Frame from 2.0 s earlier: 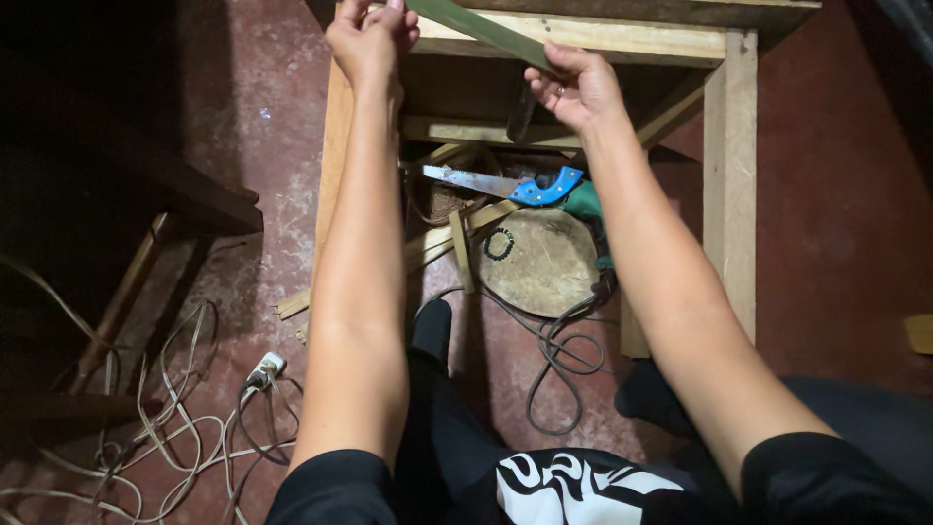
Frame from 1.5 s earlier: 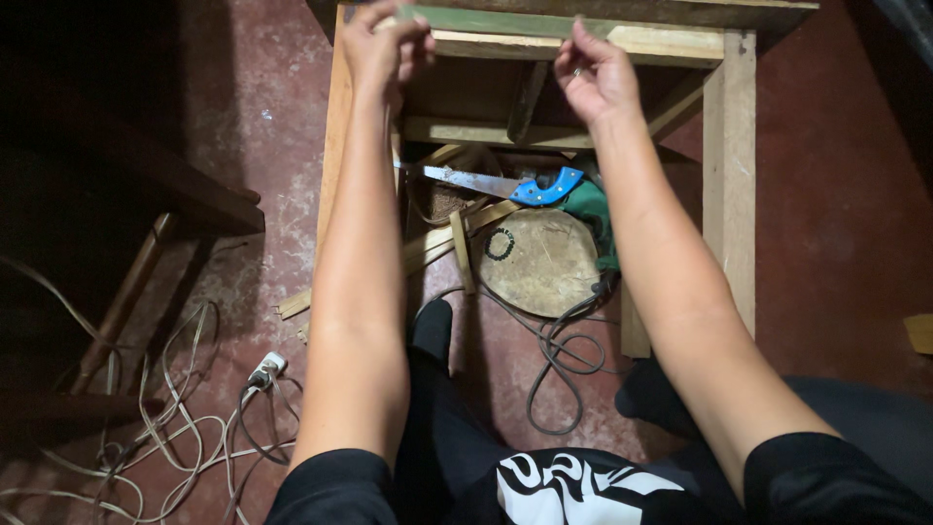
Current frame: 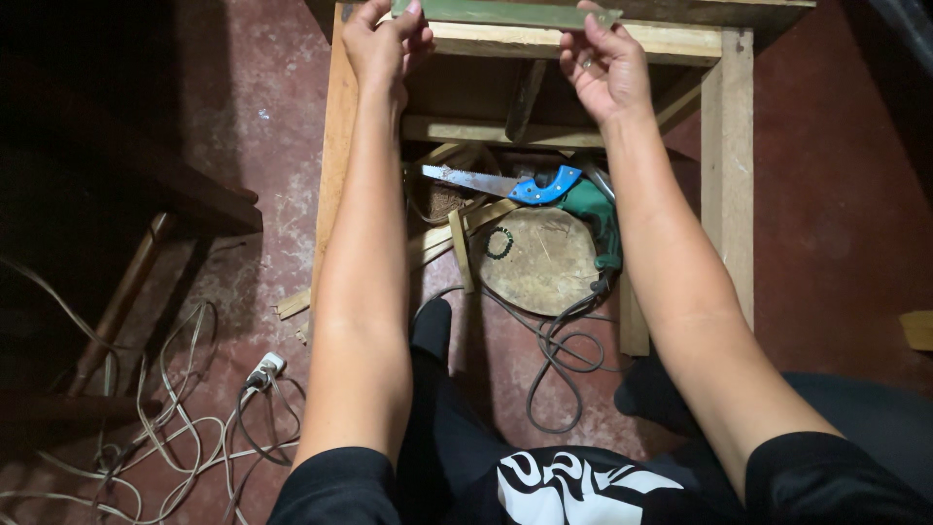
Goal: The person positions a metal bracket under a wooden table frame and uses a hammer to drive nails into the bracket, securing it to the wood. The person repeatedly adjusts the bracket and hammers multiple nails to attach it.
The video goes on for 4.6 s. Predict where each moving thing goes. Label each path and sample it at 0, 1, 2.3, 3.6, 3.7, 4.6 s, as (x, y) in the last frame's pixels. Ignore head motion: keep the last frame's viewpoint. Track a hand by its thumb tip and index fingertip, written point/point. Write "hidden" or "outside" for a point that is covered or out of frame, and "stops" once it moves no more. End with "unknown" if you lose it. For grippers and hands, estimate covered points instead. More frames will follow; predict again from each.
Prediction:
flat green strip (bracket): (503, 13) (484, 64) (420, 74) (409, 68) (410, 69) (403, 63)
left hand: (415, 7)/outside (448, 73)/(445, 52) (401, 94)/(394, 55) (381, 107)/(384, 77) stops
right hand: (595, 21)/(588, 9) (532, 5)/(527, 7) (471, 80)/(452, 48) (482, 32)/(488, 18) (482, 30)/(488, 18) (481, 23)/(488, 15)

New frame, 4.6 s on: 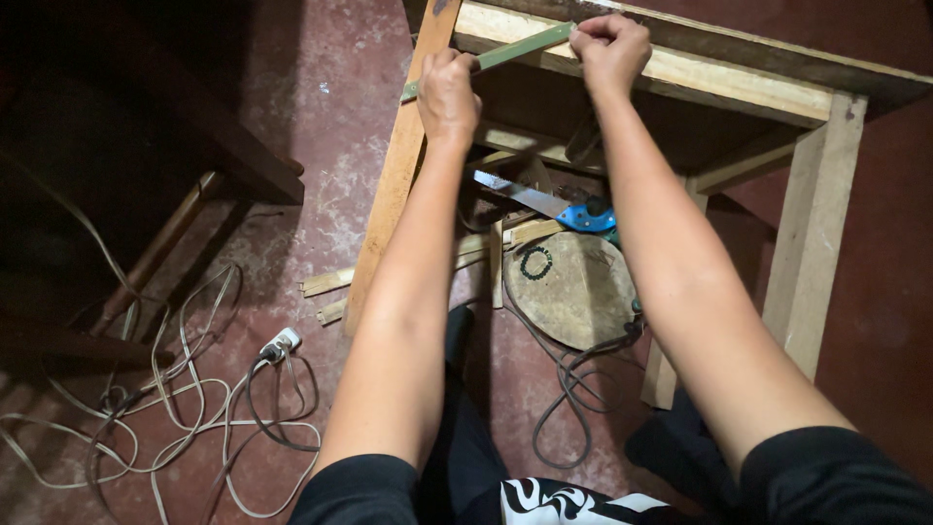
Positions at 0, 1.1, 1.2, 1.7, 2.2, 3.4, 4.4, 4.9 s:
left hand: (460, 92)/(473, 64) (461, 86)/(479, 67) (462, 84)/(478, 65) (463, 96)/(476, 65) (461, 91)/(476, 63) (459, 75)/(478, 57) (464, 72)/(479, 57) (471, 61)/(481, 56)

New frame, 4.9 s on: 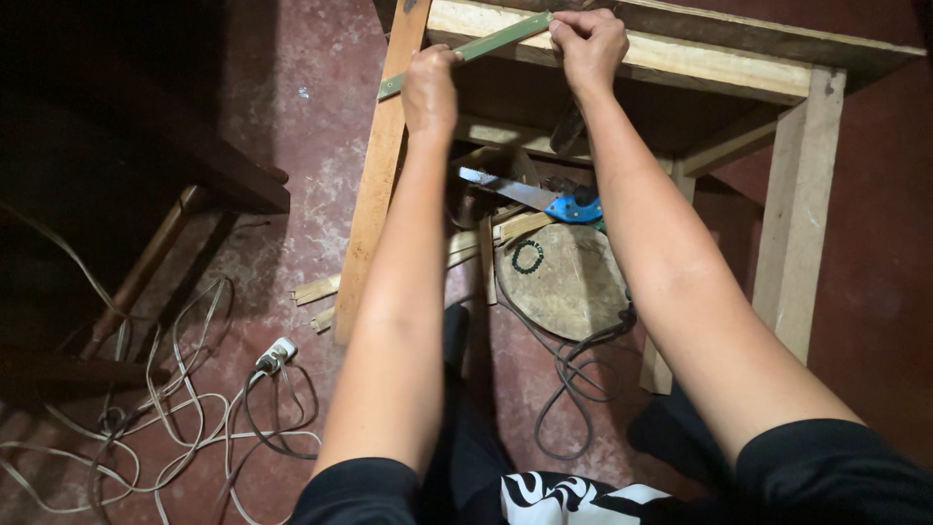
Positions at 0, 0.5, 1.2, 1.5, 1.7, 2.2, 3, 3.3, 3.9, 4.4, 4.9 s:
left hand: (447, 60)/(457, 54) (452, 72)/(456, 56) (452, 70)/(456, 70) (448, 68)/(452, 69) (453, 74)/(456, 72) (440, 62)/(451, 57) (442, 64)/(451, 61) (436, 79)/(450, 63) (465, 55)/(454, 58) (457, 71)/(461, 57) (459, 76)/(457, 56)
right hand: (556, 23)/(560, 15) (555, 22)/(559, 12) (555, 23)/(560, 15) (551, 24)/(556, 12) (552, 25)/(556, 12) (555, 27)/(558, 13) (555, 29)/(558, 19) (554, 29)/(557, 16) (549, 35)/(550, 16) (548, 37)/(552, 12) (504, 87)/(481, 57)

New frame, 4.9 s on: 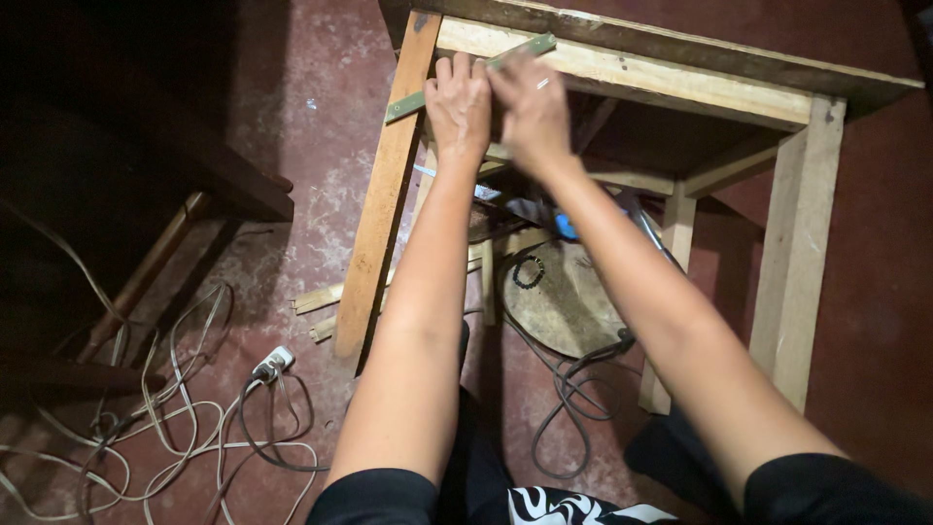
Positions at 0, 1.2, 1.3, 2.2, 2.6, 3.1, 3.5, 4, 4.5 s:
left hand: (473, 89)/(472, 70) (471, 81)/(475, 72) (472, 78)/(469, 58) (468, 80)/(471, 61) (471, 78)/(472, 65) (481, 71)/(478, 58) (563, 113)/(564, 110) (579, 201)/(584, 216) (489, 82)/(488, 55)
right hand: (517, 102)/(496, 72) (508, 120)/(505, 49) (503, 128)/(486, 63) (535, 112)/(539, 37) (522, 127)/(490, 72) (508, 126)/(487, 61) (561, 116)/(557, 95) (568, 185)/(548, 154) (532, 161)/(552, 103)

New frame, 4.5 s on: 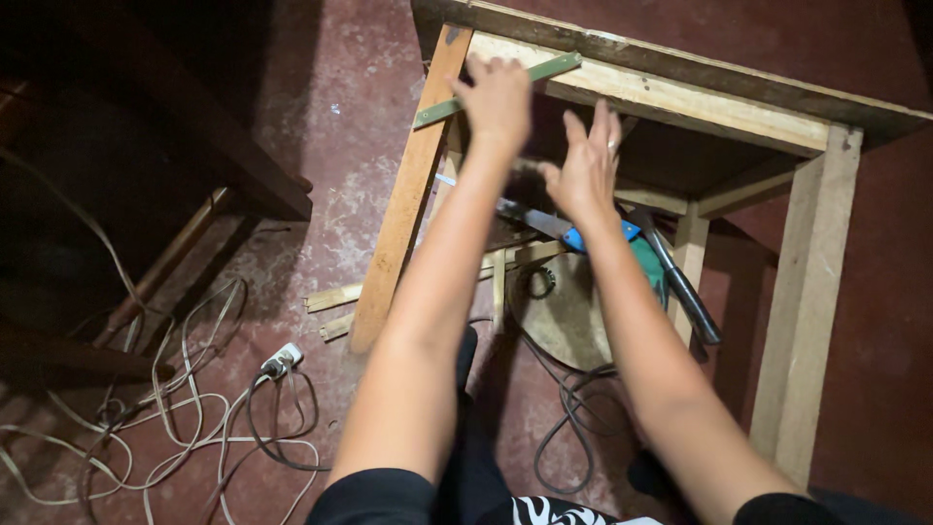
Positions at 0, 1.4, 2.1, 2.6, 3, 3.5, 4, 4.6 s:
left hand: (508, 95)/(508, 70) (482, 94)/(488, 91) (486, 91)/(485, 94) (488, 87)/(485, 97) (486, 86)/(482, 94) (485, 84)/(480, 90) (476, 107)/(481, 87) (568, 124)/(589, 103)
right hand: (546, 172)/(568, 117) (577, 84)/(579, 52) (588, 179)/(594, 164) (613, 239)/(605, 240) (595, 284)/(589, 280) (602, 284)/(599, 283) (601, 281)/(596, 281) (620, 208)/(619, 209)

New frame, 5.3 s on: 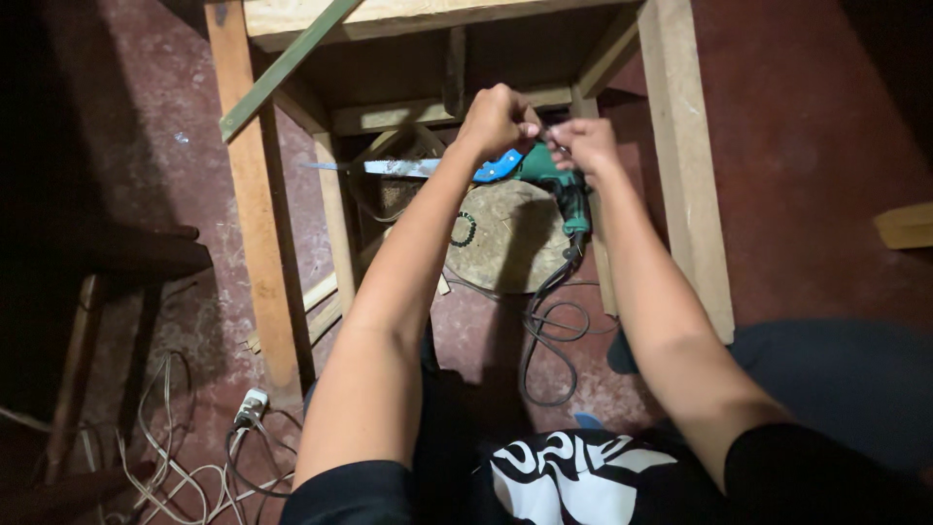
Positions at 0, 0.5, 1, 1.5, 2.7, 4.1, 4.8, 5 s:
flat green strip (bracket): (294, 57) (294, 57) (294, 57) (294, 57) (382, 75) (340, 78) (321, 66) (317, 70)
claw hammer with black handle: (577, 192) (577, 192) (587, 171) (572, 164) (475, 156) (363, 13) (335, 5) (327, 9)
left hand: (533, 133)/(532, 129) (538, 169)/(536, 153) (534, 174)/(534, 161) (533, 166)/(539, 158) (402, 59)/(385, 59) (334, 85)/(329, 71) (316, 75)/(307, 63) (309, 76)/(300, 61)
right hand: (554, 131)/(551, 135) (556, 174)/(561, 154) (570, 183)/(578, 151) (563, 189)/(577, 177) (494, 175)/(501, 175) (411, 42)/(429, 18) (384, 31)/(420, 18) (380, 33)/(415, 19)

